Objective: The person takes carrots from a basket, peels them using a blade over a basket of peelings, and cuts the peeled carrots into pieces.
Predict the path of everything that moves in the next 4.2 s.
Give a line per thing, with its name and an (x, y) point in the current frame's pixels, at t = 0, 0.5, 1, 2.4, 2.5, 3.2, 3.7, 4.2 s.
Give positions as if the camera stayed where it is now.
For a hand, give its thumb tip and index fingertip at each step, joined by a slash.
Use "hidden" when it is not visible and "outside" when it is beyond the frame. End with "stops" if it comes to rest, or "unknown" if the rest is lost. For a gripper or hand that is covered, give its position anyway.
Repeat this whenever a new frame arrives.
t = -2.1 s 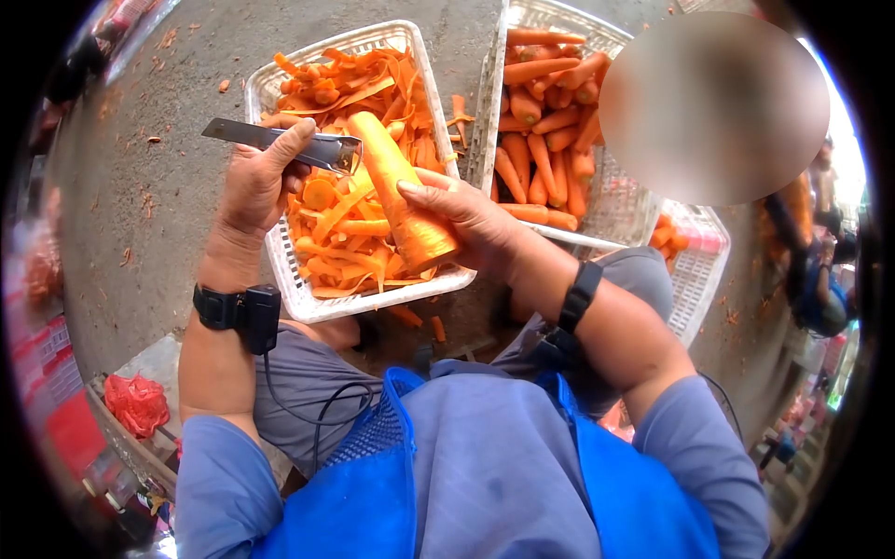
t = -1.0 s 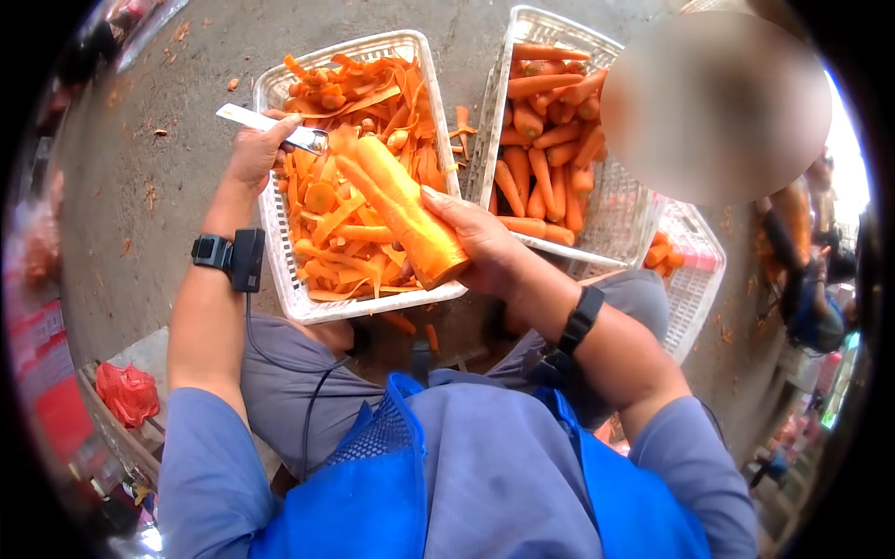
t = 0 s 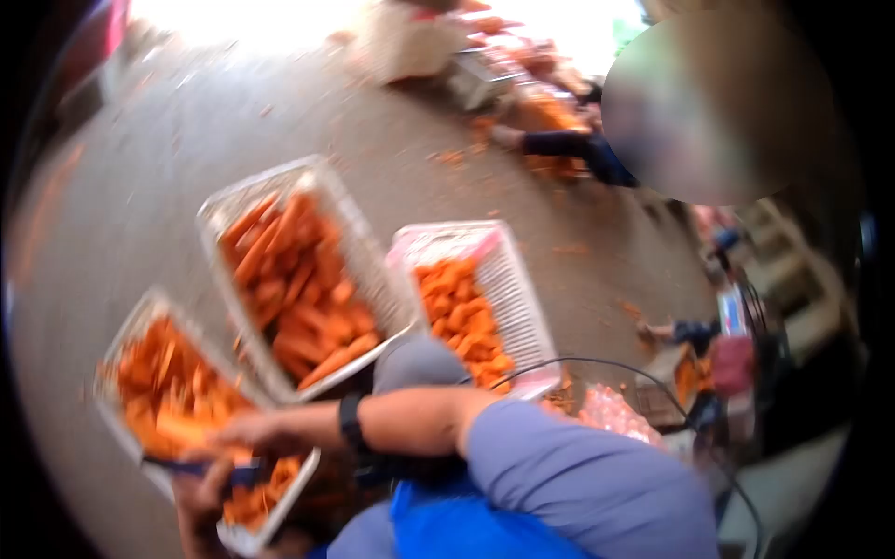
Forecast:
metal peeler knife: (204, 468) (187, 452) (132, 451) (136, 438) (122, 445) (162, 459) (151, 470) (152, 458)
large thick carrot: (210, 436) (222, 446) (224, 480) (230, 460) (229, 473) (201, 461) (222, 447) (252, 477)
left hand: (228, 461)/(224, 450) (191, 441)/(195, 441) (137, 434)/(140, 436) (139, 426)/(143, 425) (124, 425)/(129, 424) (172, 443)/(179, 440) (153, 453)/(163, 448) (168, 447)/(172, 443)
right hand: (211, 435)/(208, 450) (217, 428)/(215, 447) (229, 456)/(232, 479) (226, 439)/(224, 468) (229, 450)/(231, 480) (192, 409)/(194, 462) (204, 429)/(189, 422) (240, 494)/(224, 476)

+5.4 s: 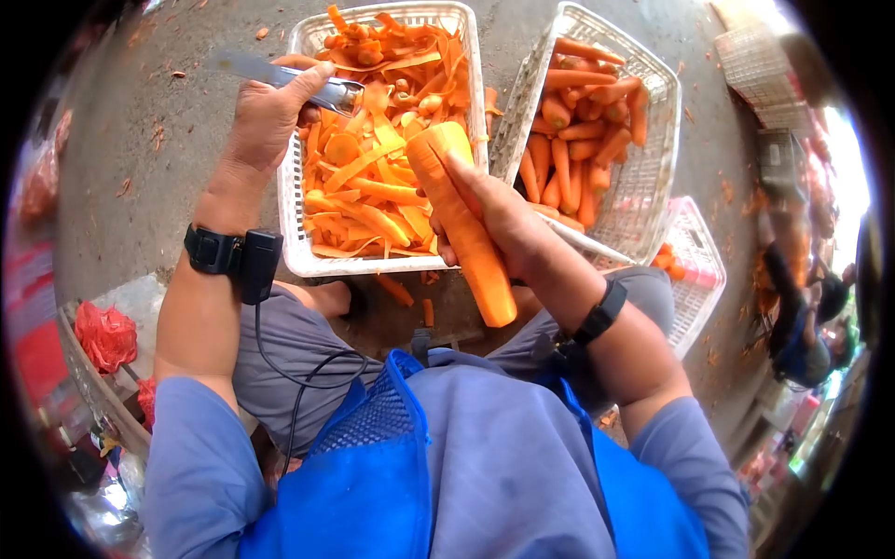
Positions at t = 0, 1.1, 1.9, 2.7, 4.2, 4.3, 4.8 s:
metal peeler knife: (288, 80) (400, 108) (303, 48) (362, 81) (374, 95) (403, 113) (317, 56)
large thick carrot: (463, 221) (477, 188) (481, 204) (479, 167) (473, 166) (474, 171) (470, 179)
left hand: (323, 69)/(327, 71) (445, 114)/(453, 103) (337, 44)/(346, 42) (414, 83)/(422, 80) (422, 93)/(424, 98) (456, 131)/(453, 136) (360, 53)/(366, 56)
right hand: (456, 159)/(424, 188) (497, 112)/(441, 130) (503, 135)/(428, 167) (501, 106)/(450, 121) (495, 103)/(443, 140) (493, 97)/(440, 124) (494, 118)/(442, 142)

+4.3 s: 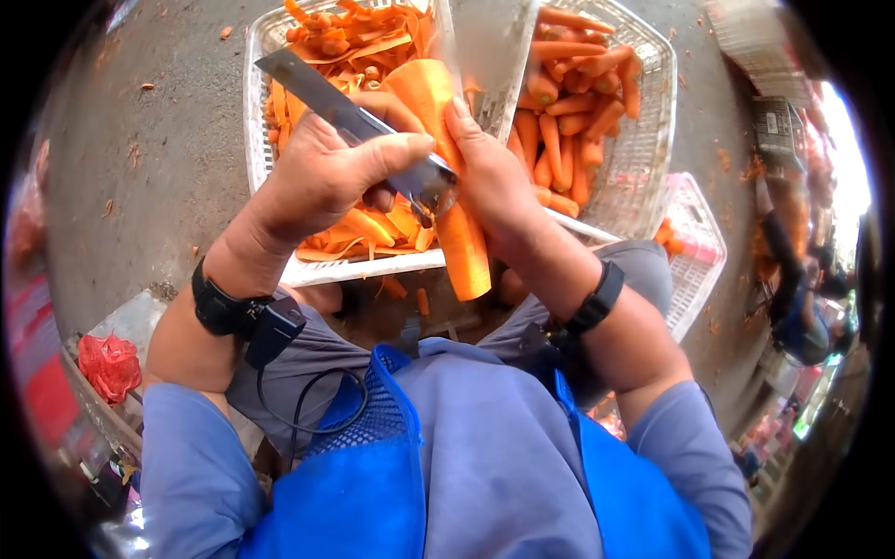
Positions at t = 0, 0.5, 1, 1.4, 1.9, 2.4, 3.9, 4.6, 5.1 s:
metal peeler knife: (358, 127) (255, 74) (248, 78) (292, 87) (272, 106) (291, 140) (319, 88) (308, 139) (227, 79)
large thick carrot: (450, 179) (447, 187) (431, 210) (419, 226) (404, 179) (450, 144) (430, 248) (438, 245) (427, 221)
left hand: (423, 143)/(420, 147) (303, 61)/(312, 62) (301, 69)/(304, 68) (336, 63)/(356, 60) (294, 78)/(325, 82) (320, 110)/(348, 110) (375, 65)/(403, 67) (378, 159)/(389, 135) (278, 66)/(289, 58)
right hand: (466, 92)/(408, 127) (470, 115)/(412, 147) (440, 139)/(387, 181) (415, 150)/(360, 192) (540, 84)/(388, 134) (439, 128)/(413, 135) (428, 170)/(373, 234) (410, 250)/(386, 205) (414, 256)/(401, 218)

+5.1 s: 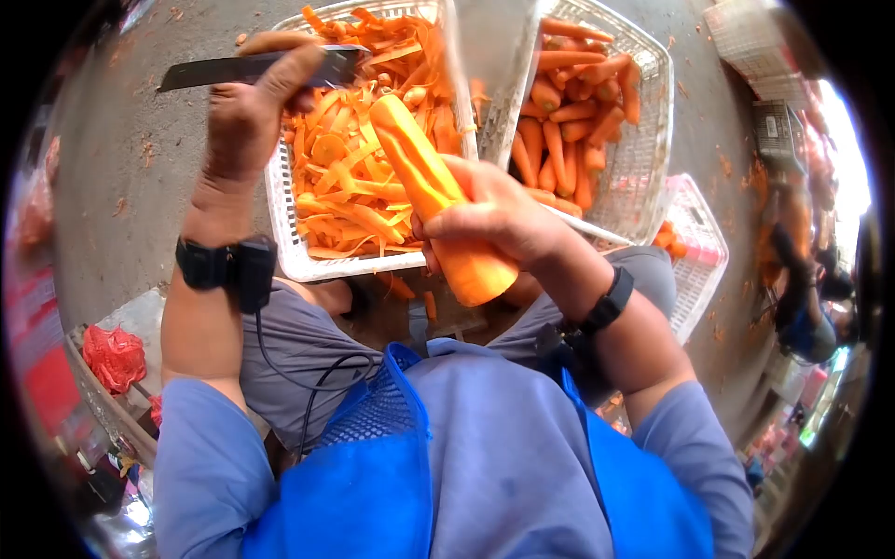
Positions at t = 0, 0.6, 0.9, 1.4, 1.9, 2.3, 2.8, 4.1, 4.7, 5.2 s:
metal peeler knife: (263, 68) (292, 80) (267, 71) (305, 103) (321, 102) (338, 123) (298, 111) (252, 86) (359, 149) (322, 123)
large thick carrot: (439, 201) (433, 193) (438, 182) (441, 160) (433, 182) (431, 175) (428, 177) (422, 194) (433, 190) (437, 193)
left hand: (310, 60)/(319, 54) (339, 78)/(345, 71) (309, 61)/(316, 51) (358, 98)/(361, 99) (365, 109)/(367, 113) (379, 136)/(381, 135) (337, 114)/(340, 109) (286, 75)/(291, 70) (399, 163)/(399, 162) (383, 128)/(385, 113)
right hand: (427, 230)/(415, 200) (416, 221)/(404, 182) (421, 211)/(410, 169) (424, 188)/(415, 135) (422, 223)/(410, 150) (419, 216)/(407, 146) (438, 153)/(413, 142) (433, 156)/(402, 189) (442, 149)/(402, 177) (447, 147)/(405, 178)

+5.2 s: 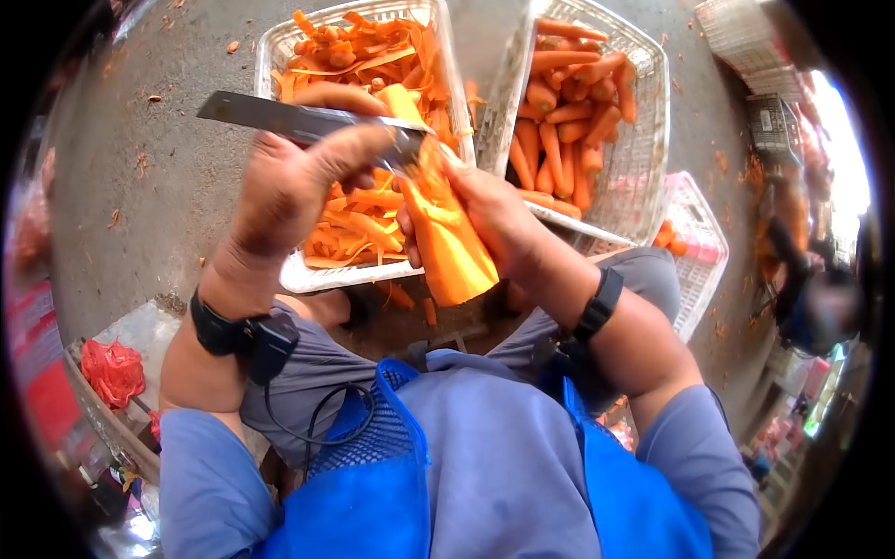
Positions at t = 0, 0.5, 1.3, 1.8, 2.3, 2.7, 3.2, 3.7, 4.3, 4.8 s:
metal peeler knife: (313, 127) (296, 119) (318, 188) (330, 216) (325, 183) (343, 160) (259, 106) (363, 193) (419, 188) (710, 390)
large thick carrot: (435, 198) (430, 215) (441, 209) (444, 230) (433, 216) (436, 219) (448, 213) (443, 211) (586, 327) (725, 399)
left hand: (378, 131)/(379, 115) (335, 126)/(340, 124) (358, 252)/(401, 213) (358, 253)/(406, 229) (384, 200)/(386, 191) (386, 177)/(384, 171) (301, 93)/(309, 85) (401, 197)/(411, 181) (474, 175)/(492, 136) (689, 394)/(696, 389)
right hand: (444, 150)/(402, 183) (436, 167)/(393, 207) (452, 158)/(402, 199) (452, 181)/(405, 217) (439, 168)/(400, 201) (441, 172)/(401, 214) (455, 168)/(403, 207) (464, 265)/(445, 179) (615, 389)/(575, 345) (718, 425)/(701, 399)

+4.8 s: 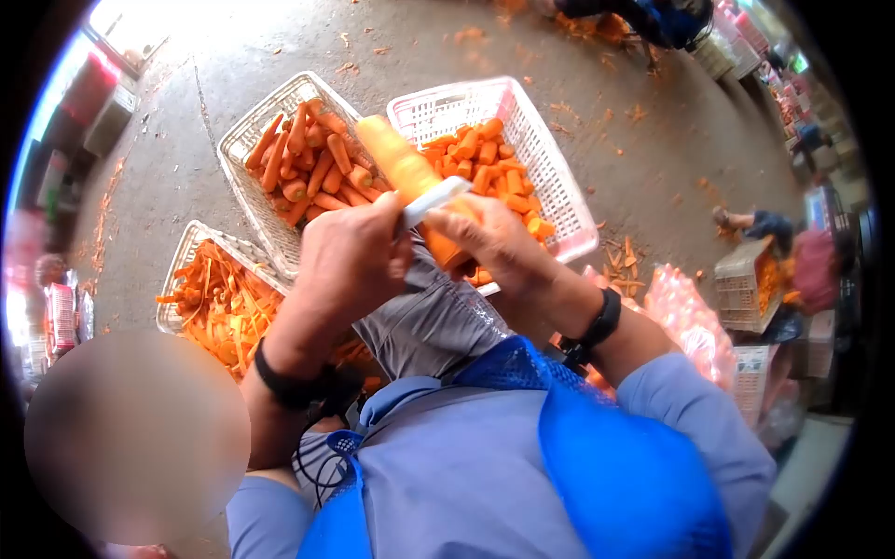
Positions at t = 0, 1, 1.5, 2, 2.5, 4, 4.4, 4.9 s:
metal peeler knife: (427, 204) (517, 136) (525, 143) (524, 138) (528, 153) (180, 340) (191, 372) (176, 364)
large thick carrot: (420, 191) (549, 164) (553, 163) (565, 162) (556, 157) hidden hidden hidden
left hand: (402, 238)/(388, 230) (513, 158)/(509, 152) (523, 166)/(515, 167) (517, 166)/(512, 165) (524, 169)/(512, 169) (190, 341)/(191, 326) (198, 370)/(201, 361) (180, 363)/(185, 355)
right hand: (433, 215)/(421, 222) (566, 203)/(546, 191) (563, 210)/(556, 183) (567, 189)/(552, 164) (562, 172)/(542, 172) (491, 137)/(495, 142) (335, 137)/(346, 135) (318, 203)/(323, 194)

